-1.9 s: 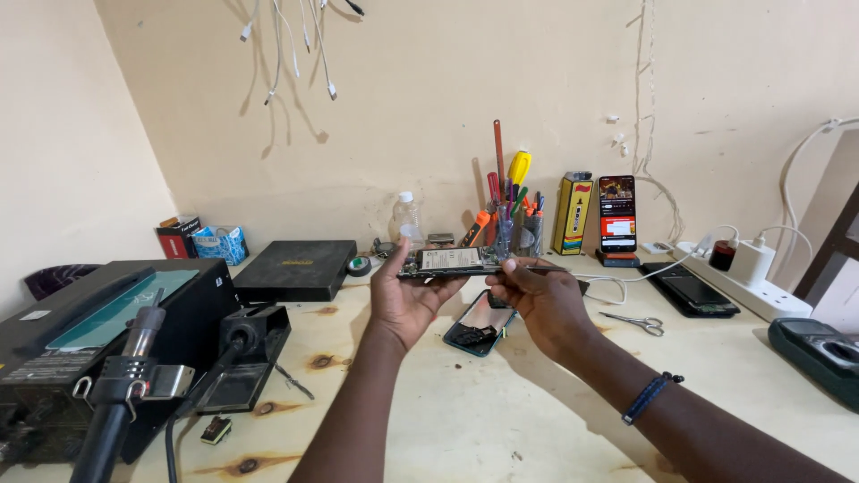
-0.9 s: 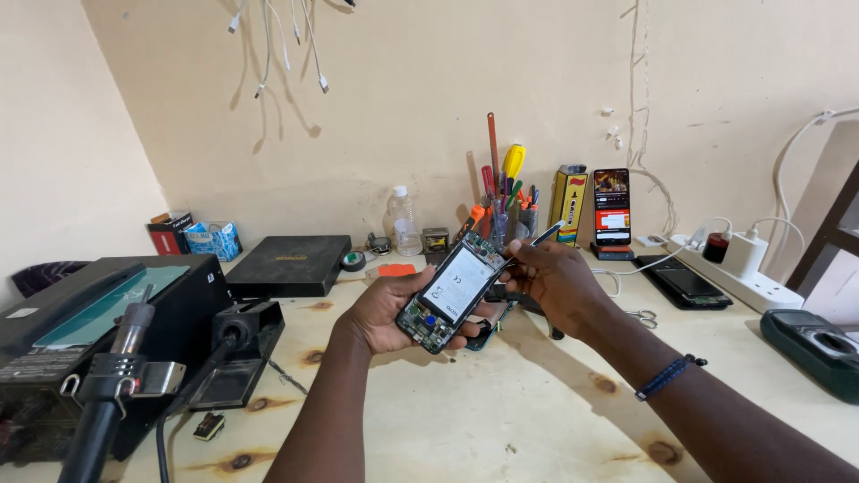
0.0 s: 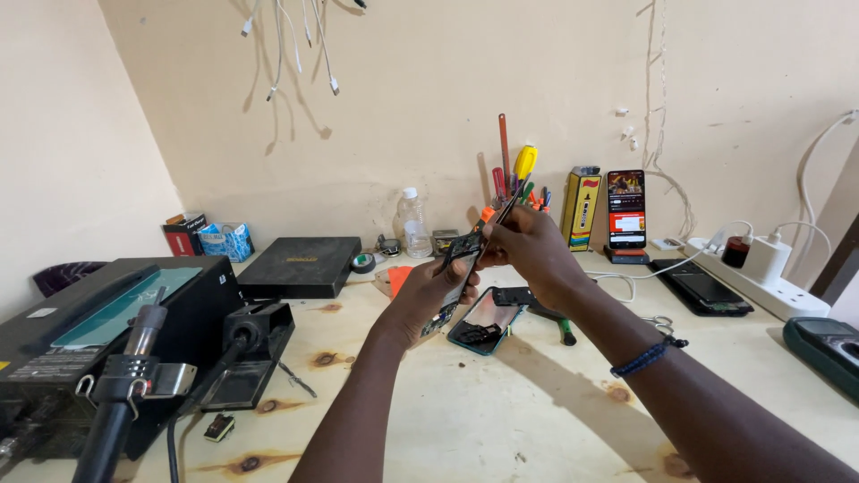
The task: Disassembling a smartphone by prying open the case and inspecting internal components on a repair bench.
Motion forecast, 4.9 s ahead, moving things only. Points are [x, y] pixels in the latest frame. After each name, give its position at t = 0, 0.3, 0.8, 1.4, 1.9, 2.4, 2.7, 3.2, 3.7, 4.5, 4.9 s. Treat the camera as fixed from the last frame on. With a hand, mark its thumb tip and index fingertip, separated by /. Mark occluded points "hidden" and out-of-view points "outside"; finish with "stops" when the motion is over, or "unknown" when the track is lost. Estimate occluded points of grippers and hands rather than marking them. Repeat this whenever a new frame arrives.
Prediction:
opened smartphone with exposed battery: [454, 283] [452, 282] [430, 274] [450, 288] [447, 286] [452, 288] [459, 289] [463, 290] [470, 293] [468, 292] [475, 293]
cracked black phone screen: [542, 307] [542, 307] [542, 307] [535, 228] [456, 183] [470, 186] [491, 193] [492, 202] [501, 211] [494, 211] [493, 227]
metal tweezers: [501, 216] [503, 207] [434, 191] [469, 206] [456, 201] [464, 200] [473, 204] [474, 205] [483, 208] [490, 211] [497, 213]
left hand: [467, 253]/[480, 275] [468, 254]/[481, 271] [402, 229]/[460, 243] [403, 239]/[485, 258] [401, 238]/[478, 255] [407, 236]/[485, 256] [416, 239]/[491, 263] [427, 234]/[506, 259] [427, 235]/[506, 265] [467, 243]/[497, 271] [503, 286]/[501, 270]
right hand: [488, 228]/[481, 226] [486, 230]/[477, 225] [568, 228]/[569, 219] [550, 241]/[551, 236] [484, 228]/[498, 205] [480, 240]/[480, 226] [485, 244]/[484, 236] [488, 247]/[489, 239] [494, 253]/[496, 246] [526, 195]/[566, 172] [499, 210]/[513, 230]

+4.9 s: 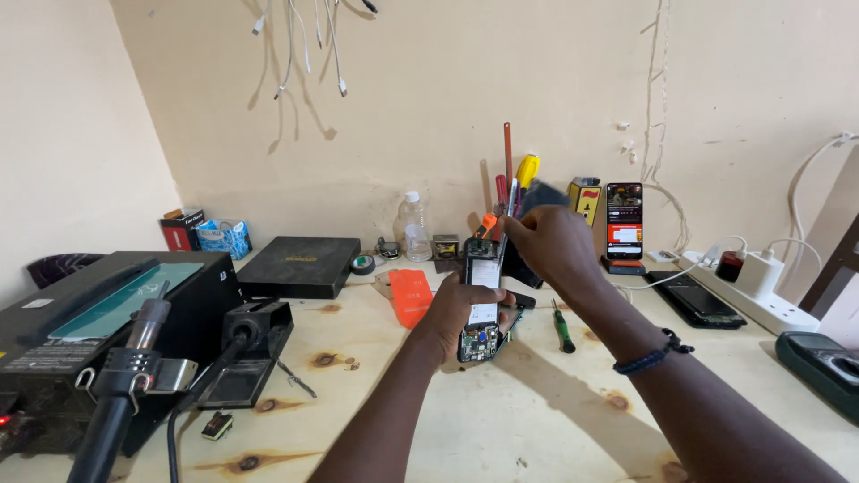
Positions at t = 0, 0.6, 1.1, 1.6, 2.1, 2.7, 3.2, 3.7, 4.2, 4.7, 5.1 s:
opened smartphone with exposed battery: [481, 301] [491, 298] [499, 313] [451, 280] [455, 291] [463, 302] [465, 305] [461, 303] [466, 307] [465, 317] [470, 306]
cracked black phone screen: [534, 236] [554, 233] [568, 266] [494, 195] [504, 213] [527, 225] [522, 222] [506, 214] [505, 216] [501, 228] [498, 218]
metal tweezers: [507, 221] [519, 229] [555, 182] [598, 288] [601, 323] stops
left hand: [510, 294]/[507, 278] [514, 301]/[514, 281] [519, 316]/[522, 298] [469, 267]/[474, 256] [473, 281]/[476, 263] [441, 243]/[488, 244] [445, 236]/[502, 269] [436, 237]/[493, 261] [443, 237]/[503, 275] [457, 250]/[503, 302] [446, 241]/[500, 278]
right hand: [507, 219]/[520, 239] [521, 216]/[521, 229] [553, 186]/[553, 199] [590, 266]/[591, 274] [526, 263]/[518, 241] [487, 263]/[489, 244] [485, 269]/[485, 249] [487, 265]/[482, 248] [495, 269]/[491, 252] [503, 290]/[493, 266] [495, 269]/[491, 251]

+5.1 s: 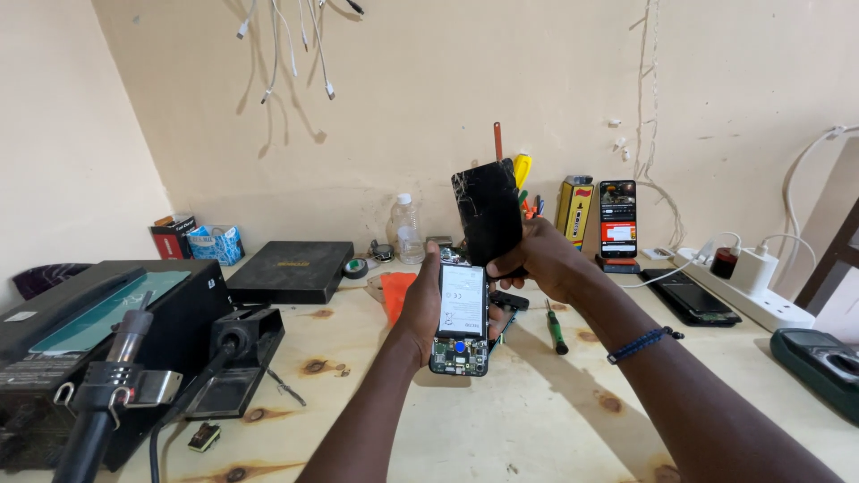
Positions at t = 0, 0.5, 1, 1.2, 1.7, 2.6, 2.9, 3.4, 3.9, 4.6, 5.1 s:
opened smartphone with exposed battery: [462, 309] [456, 306] [461, 306] [459, 309] [461, 312] [433, 300] stops
cracked black phone screen: [490, 219] [482, 226] [493, 216] [492, 221] [497, 226] [459, 238] [458, 231] [461, 233] stops
left hand: [436, 244]/[492, 280] [432, 247]/[481, 274] [430, 245]/[484, 276] [434, 245]/[484, 276] [446, 243]/[493, 273] [402, 250]/[456, 274] [403, 247]/[451, 266] [406, 247]/[460, 278] [407, 247]/[456, 275] [411, 248]/[461, 280] [412, 248]/[461, 281]
right hand: [487, 271]/[484, 253] [479, 271]/[478, 274] [481, 269]/[481, 271] [483, 279]/[485, 278] [488, 287]/[490, 288] [593, 246]/[594, 260] [599, 215]/[611, 218] [593, 202]/[624, 188] [587, 208]/[621, 190] [595, 227]/[659, 214] [597, 229]/[641, 209]

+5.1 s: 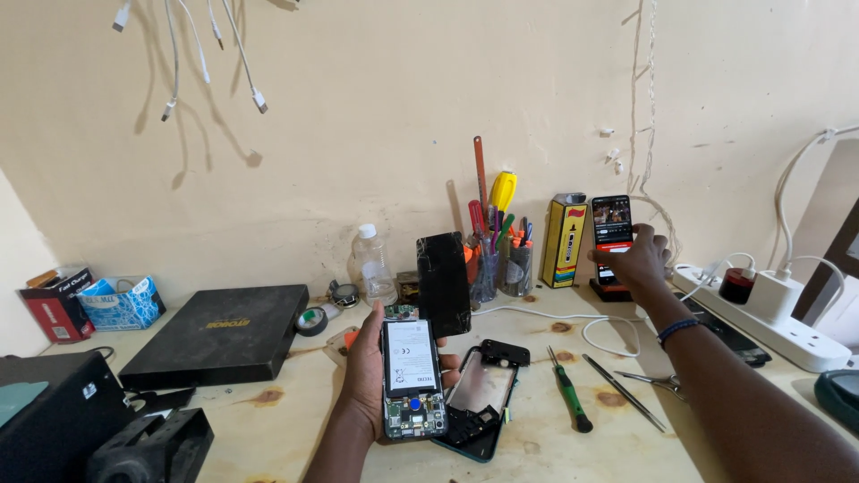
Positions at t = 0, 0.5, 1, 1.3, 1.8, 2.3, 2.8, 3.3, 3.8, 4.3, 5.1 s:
opened smartphone with exposed battery: [411, 368] [412, 368] [418, 367] [417, 364] [408, 366] [407, 409] [424, 404] stops
cracked black phone screen: [443, 284] [444, 286] [445, 293] [441, 276] [435, 290] [450, 324] [472, 339] stops
clear plastic bottle with white cap: [373, 264] [373, 264] [373, 264] [367, 261] [463, 230] [488, 243] [482, 260] [487, 258] stops
left hand: [378, 304]/[444, 340] [378, 304]/[446, 339] [383, 302]/[448, 338] [389, 305]/[415, 300] [384, 306]/[440, 325] [389, 336]/[439, 360] [412, 326]/[461, 352] [413, 326]/[469, 357] stops
right hand: [590, 254]/[636, 228] [604, 230]/[660, 204] [365, 253]/[387, 236] [340, 263]/[373, 240] [447, 264]/[461, 207] [495, 275]/[448, 259] [497, 276]/[448, 282] [493, 272]/[451, 281] [488, 271]/[451, 281] [480, 276]/[454, 280] [479, 276]/[452, 279]

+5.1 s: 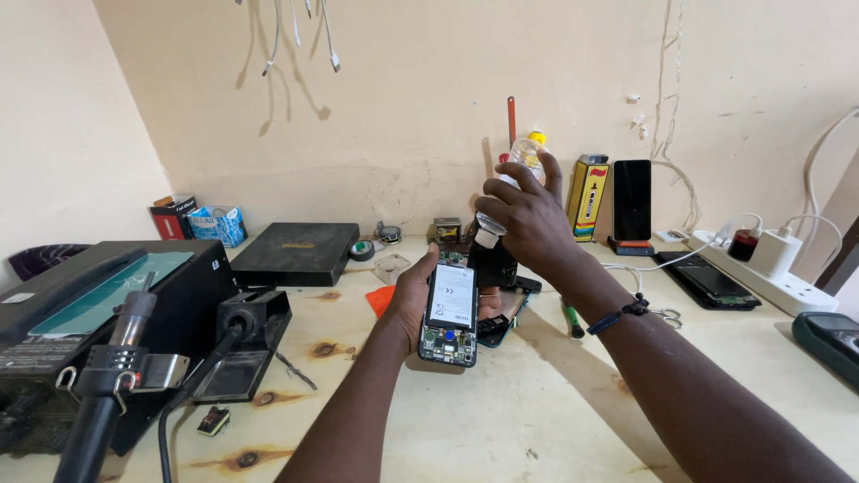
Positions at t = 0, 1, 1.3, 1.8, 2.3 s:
opened smartphone with exposed battery: [451, 306] [469, 310] [460, 302] [443, 286] [436, 296]
cracked black phone screen: [494, 258] [495, 253] [480, 244] [459, 211] [466, 216]
clear plastic bottle with white cap: [509, 193] [409, 182] [331, 276] stops
left hand: [443, 245]/[488, 274] [444, 251]/[494, 278] [434, 247]/[467, 262] [411, 241]/[466, 255] [401, 239]/[462, 264]
right hand: [498, 208]/[476, 207] [387, 192]/[417, 157] [307, 286]/[339, 249] [505, 176]/[519, 184] [455, 266]/[458, 263]

